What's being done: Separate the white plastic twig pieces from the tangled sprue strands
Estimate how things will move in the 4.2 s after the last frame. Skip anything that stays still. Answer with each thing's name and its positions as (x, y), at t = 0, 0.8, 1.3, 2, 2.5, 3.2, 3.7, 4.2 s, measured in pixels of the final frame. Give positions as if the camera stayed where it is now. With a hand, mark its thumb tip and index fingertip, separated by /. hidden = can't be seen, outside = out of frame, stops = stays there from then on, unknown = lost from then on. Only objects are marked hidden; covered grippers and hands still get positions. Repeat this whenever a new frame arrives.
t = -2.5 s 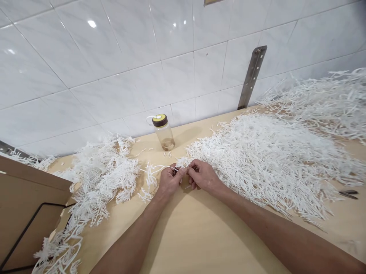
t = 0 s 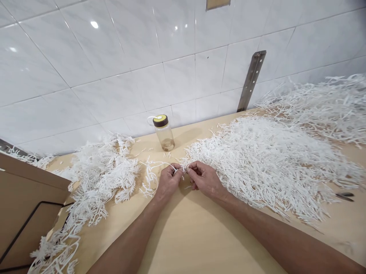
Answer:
left hand: (185, 169)/(182, 171) (184, 169)/(184, 170) (186, 172)/(187, 174) (189, 175)/(190, 178) (186, 171)/(185, 172) (187, 172)/(188, 173) (186, 176)/(187, 178) (188, 172)/(188, 176)
right hand: (187, 169)/(187, 172) (188, 173)/(187, 169) (189, 168)/(189, 171) (198, 160)/(198, 163) (196, 164)/(195, 163) (192, 170)/(189, 171) (194, 173)/(193, 177) (198, 164)/(197, 165)

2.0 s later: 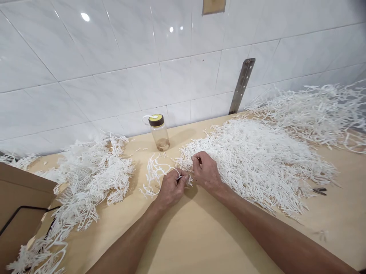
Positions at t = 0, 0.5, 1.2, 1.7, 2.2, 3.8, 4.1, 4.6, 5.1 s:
branching white plastic sprue: (159, 172) (153, 174) (156, 174) (158, 173) (158, 173) (161, 182) (155, 177) (152, 173) (155, 170)
left hand: (184, 175)/(186, 178) (181, 171)/(181, 172) (182, 171)/(183, 173) (181, 176)/(183, 178) (184, 172)/(183, 176) (183, 172)/(181, 176) (181, 169)/(180, 175) (180, 167)/(179, 174) (182, 170)/(180, 174)
right hand: (193, 160)/(193, 163) (191, 163)/(191, 163) (188, 170)/(185, 171) (189, 173)/(188, 176) (193, 164)/(192, 165) (189, 170)/(190, 173) (190, 162)/(189, 164) (187, 175)/(184, 176) (187, 170)/(187, 173)

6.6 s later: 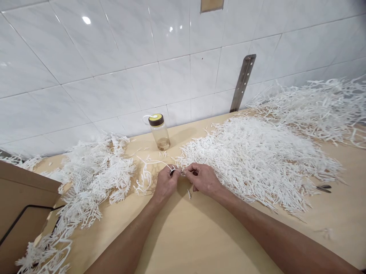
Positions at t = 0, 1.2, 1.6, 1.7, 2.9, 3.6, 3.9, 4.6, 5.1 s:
branching white plastic sprue: (153, 170) (154, 173) (158, 167) (158, 168) (155, 166) (159, 161) (159, 162) (159, 160) (155, 163)
right hand: (186, 173)/(184, 175) (187, 171)/(185, 174) (188, 171)/(185, 174) (189, 169)/(186, 173) (187, 171)/(185, 174) (187, 174)/(186, 179) (187, 174)/(186, 180) (190, 168)/(188, 173) (189, 168)/(186, 168)

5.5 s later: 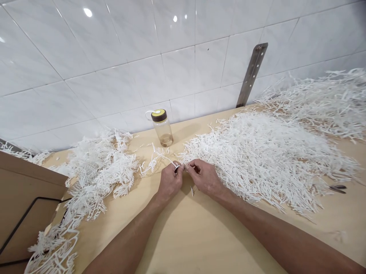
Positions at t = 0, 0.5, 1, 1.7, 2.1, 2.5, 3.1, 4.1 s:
branching white plastic sprue: (159, 158) (157, 158) (158, 157) (158, 153) (151, 156) (151, 156) (158, 157) (165, 156)
left hand: (182, 166)/(181, 173) (182, 164)/(180, 172) (183, 165)/(181, 172) (181, 162)/(178, 170) (175, 159)/(173, 167) (176, 160)/(174, 168) (183, 166)/(182, 169) (181, 171)/(184, 161)
right hand: (187, 166)/(187, 170) (188, 166)/(188, 170) (188, 166)/(188, 169) (187, 165)/(185, 170) (185, 169)/(185, 174) (187, 164)/(189, 166) (197, 160)/(195, 157) (185, 164)/(182, 163)

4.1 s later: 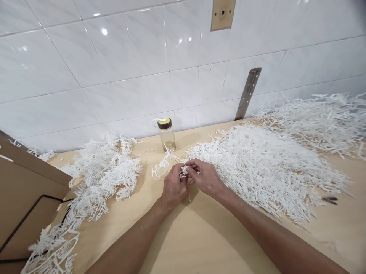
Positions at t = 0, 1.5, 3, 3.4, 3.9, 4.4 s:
branching white plastic sprue: (169, 161) (183, 163) (173, 200) hidden hidden hidden
left hand: (183, 176)/(186, 167) (179, 163)/(181, 161) (159, 157)/(161, 156) (166, 158)/(165, 159) (140, 154)/(145, 148) (132, 162)/(135, 160)
right hand: (188, 169)/(185, 168) (185, 163)/(182, 164) (180, 180)/(183, 181) (239, 127)/(237, 125) (186, 173)/(186, 170) (183, 182)/(181, 180)

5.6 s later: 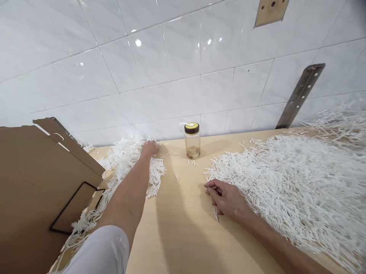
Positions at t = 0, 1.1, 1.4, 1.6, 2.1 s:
tangled white plastic twig cluster: hidden (154, 184) (146, 163) (138, 144) (205, 199)
left hand: (158, 148)/(157, 144) (150, 186)/(165, 177) (142, 159)/(148, 159) (133, 141)/(137, 141) (206, 211)/(205, 176)
right hand: (209, 190)/(207, 190) (209, 191)/(207, 190) (210, 191)/(207, 190) (209, 191)/(206, 190) (206, 204)/(197, 183)

